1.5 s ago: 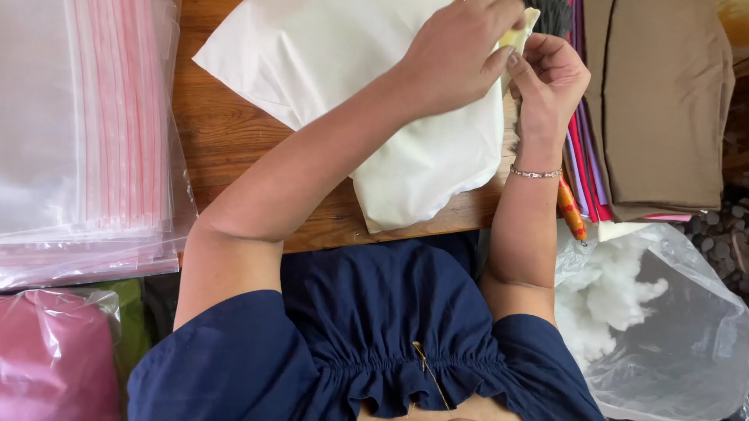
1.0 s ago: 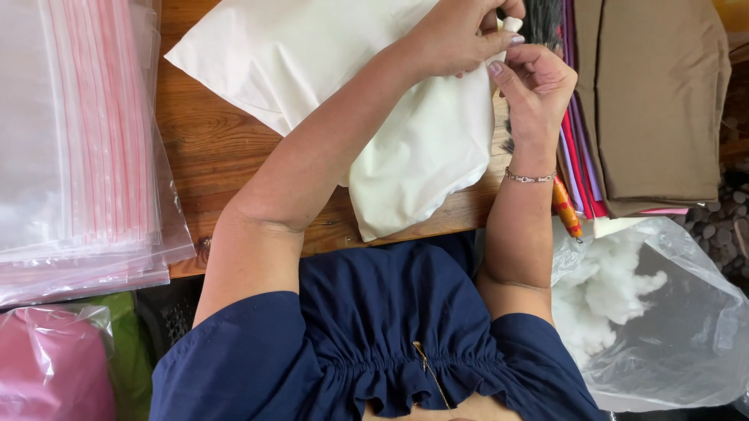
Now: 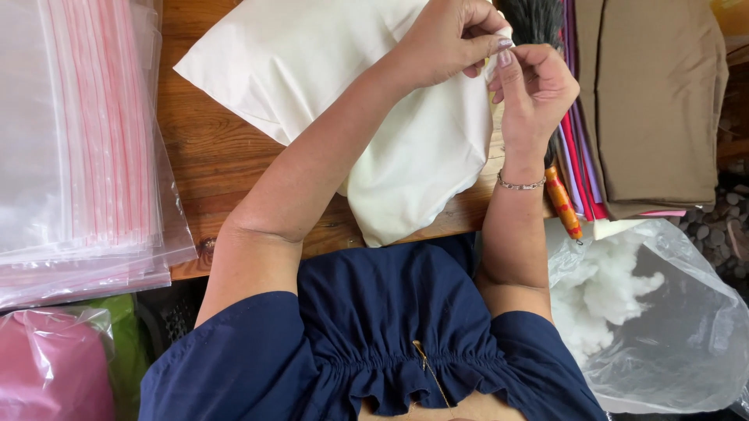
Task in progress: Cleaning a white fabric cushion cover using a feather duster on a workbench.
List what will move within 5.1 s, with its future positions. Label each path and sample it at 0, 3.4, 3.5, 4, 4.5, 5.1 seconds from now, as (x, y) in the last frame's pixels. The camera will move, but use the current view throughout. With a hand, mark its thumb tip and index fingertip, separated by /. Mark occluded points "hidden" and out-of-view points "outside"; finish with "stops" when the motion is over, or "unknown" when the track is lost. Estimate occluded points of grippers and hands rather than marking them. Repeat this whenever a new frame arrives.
white stuffed fabric cushion: (363, 94) (404, 75) (407, 73) (415, 76) (398, 104) (396, 93)
left hand: (503, 42)/(499, 51) (405, 35)/outside (403, 36)/outside (407, 51)/(388, 67) (393, 43)/(376, 1) (405, 91)/(389, 43)
right hand: (505, 50)/(504, 62) (388, 123)/(411, 69) (385, 120)/(410, 66) (424, 74)/(424, 42) (424, 149)/(447, 88) (446, 154)/(439, 116)

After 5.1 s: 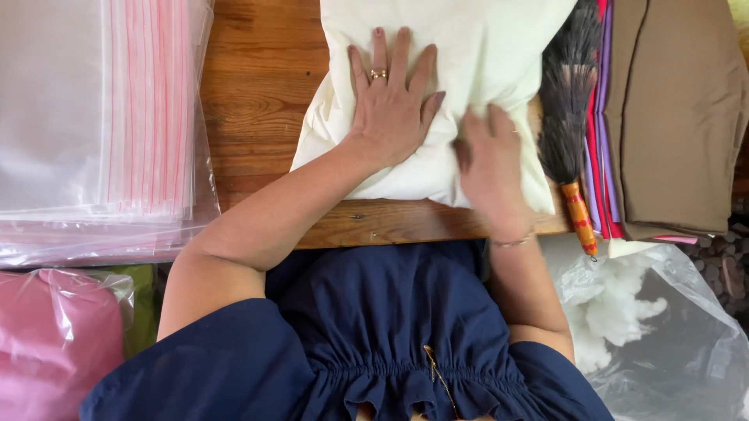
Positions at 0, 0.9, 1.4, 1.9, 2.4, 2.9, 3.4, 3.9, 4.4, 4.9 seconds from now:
white stuffed fabric cushion: (431, 94) (421, 80) (430, 84) (443, 70) (435, 60) (406, 73) (390, 85) (395, 89) (401, 90) (376, 65)
left hand: (441, 92)/(431, 45) (423, 85)/(414, 32) (408, 56)/(419, 33) (438, 83)/(432, 35) (431, 74)/(431, 45) (396, 84)/(385, 34) (387, 48)/(377, 21) (384, 66)/outside (408, 63)/(396, 52) (414, 32)/outside
right hand: (472, 157)/(470, 120) (447, 109)/(452, 92) (483, 96)/(478, 85) (454, 92)/(453, 62) (472, 53)/(478, 35) (513, 37)/(523, 26) (414, 70)/(415, 31) (406, 90)/(416, 55) (428, 82)/(425, 53) (513, 25)/(521, 24)

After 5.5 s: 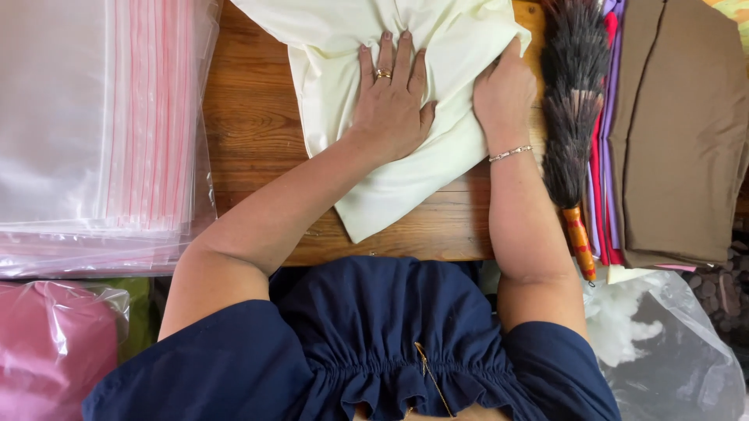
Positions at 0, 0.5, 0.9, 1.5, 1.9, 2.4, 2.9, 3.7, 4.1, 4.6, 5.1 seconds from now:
white stuffed fabric cushion: (392, 94) (406, 98) (371, 115) (399, 118) (412, 148) (429, 173) (428, 148) (424, 139) (421, 132) (455, 105) (473, 86)
left hand: (432, 103)/(420, 52) (437, 109)/(422, 64) (421, 135)/(415, 107) (458, 76)/(460, 33) (433, 99)/(391, 109) (430, 84)/(396, 47) (380, 43)/outside (422, 174)/(406, 115) (419, 196)/(404, 130) (412, 135)/(416, 93) (429, 167)/(428, 148)
right hand: (490, 66)/(497, 50) (493, 75)/(495, 75) (443, 131)/(429, 106) (489, 120)/(499, 109) (507, 99)/(515, 83) (487, 133)/(520, 124) (536, 115)/(550, 135) (447, 173)/(446, 132) (438, 203)/(439, 163) (481, 141)/(490, 132) (441, 179)/(445, 165)

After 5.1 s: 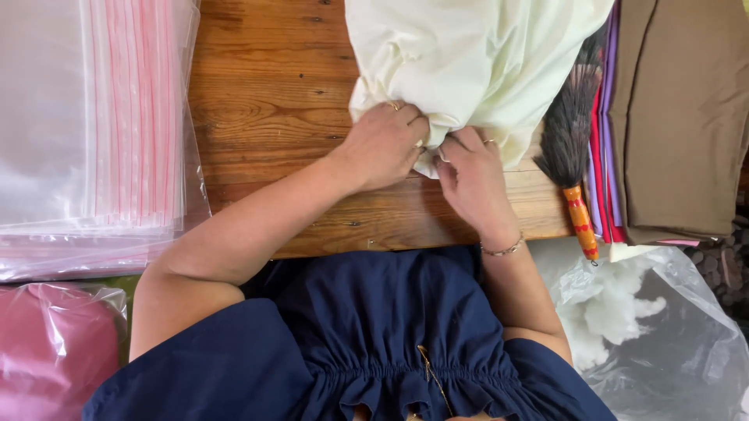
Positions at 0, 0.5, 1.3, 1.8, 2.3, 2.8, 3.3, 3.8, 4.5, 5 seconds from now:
white stuffed fabric cushion: (466, 64) (460, 68) (437, 118) (452, 120) (444, 121) (442, 126) (427, 129) (430, 122) (425, 136) (438, 127)
left hand: (424, 151)/(422, 132) (417, 141)/(424, 115) (445, 154)/(438, 126) (397, 120)/(380, 133) (424, 109)/(422, 34) (410, 127)/(416, 86) (436, 62)/outside (449, 43)/outside (458, 22)/(441, 19) (442, 10)/(449, 17)
right hand: (437, 163)/(440, 148) (438, 161)/(437, 126) (568, 105)/(566, 78) (472, 126)/(477, 85) (496, 113)/(508, 71) (535, 100)/(514, 83) (450, 71)/(461, 57) (470, 60)/(494, 12) (463, 56)/outside (506, 50)/outside

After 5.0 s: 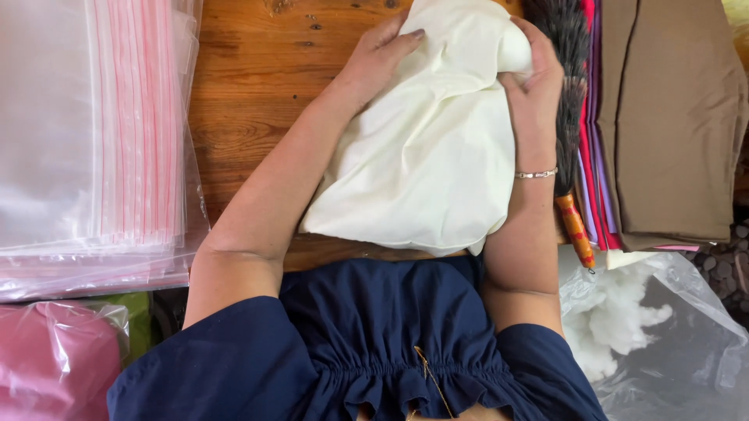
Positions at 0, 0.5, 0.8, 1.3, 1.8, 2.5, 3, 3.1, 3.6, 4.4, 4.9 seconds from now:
white stuffed fabric cushion: (427, 140) (427, 140) (417, 152) (421, 141) (423, 147) (415, 148) (416, 145) (417, 144) (416, 159) (422, 167) (417, 162)
left hand: (426, 31)/(434, 37) (434, 43)/(404, 15) (422, 67)/(419, 38) (436, 66)/(427, 29) (440, 93)/(456, 9) (453, 61)/(452, 22) (412, 86)/(437, 50) (424, 93)/(439, 56) (457, 95)/(457, 67) (468, 116)/(485, 18) (439, 100)/(457, 58)
right hand: (488, 67)/(510, 17) (505, 62)/(514, 49) (462, 85)/(466, 62) (457, 71)/(540, 7) (475, 87)/(493, 26) (454, 106)/(477, 56) (464, 107)/(501, 28) (454, 112)/(483, 55) (441, 96)/(453, 89) (469, 83)/(488, 101) (458, 94)/(481, 55)

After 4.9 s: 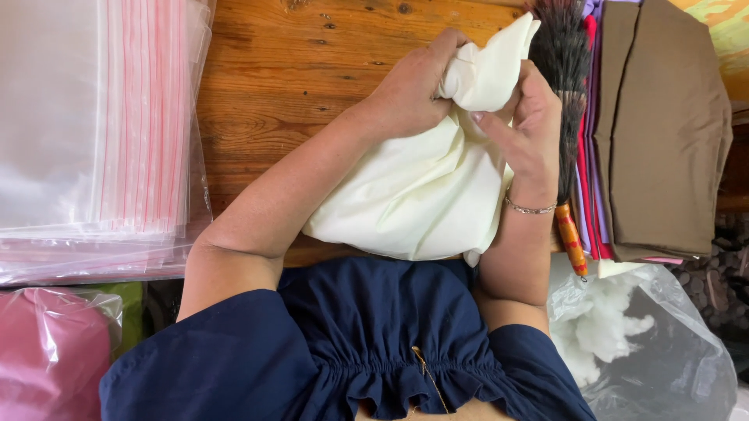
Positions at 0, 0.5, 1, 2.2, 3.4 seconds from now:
left hand: (451, 102)/(471, 62) (473, 98)/(481, 88) (466, 103)/(472, 74) (494, 89)/(499, 56) (486, 93)/(489, 83)
right hand: (472, 96)/(496, 60) (484, 83)/(502, 68) (487, 83)/(493, 74) (491, 84)/(500, 85) (485, 88)/(498, 106)

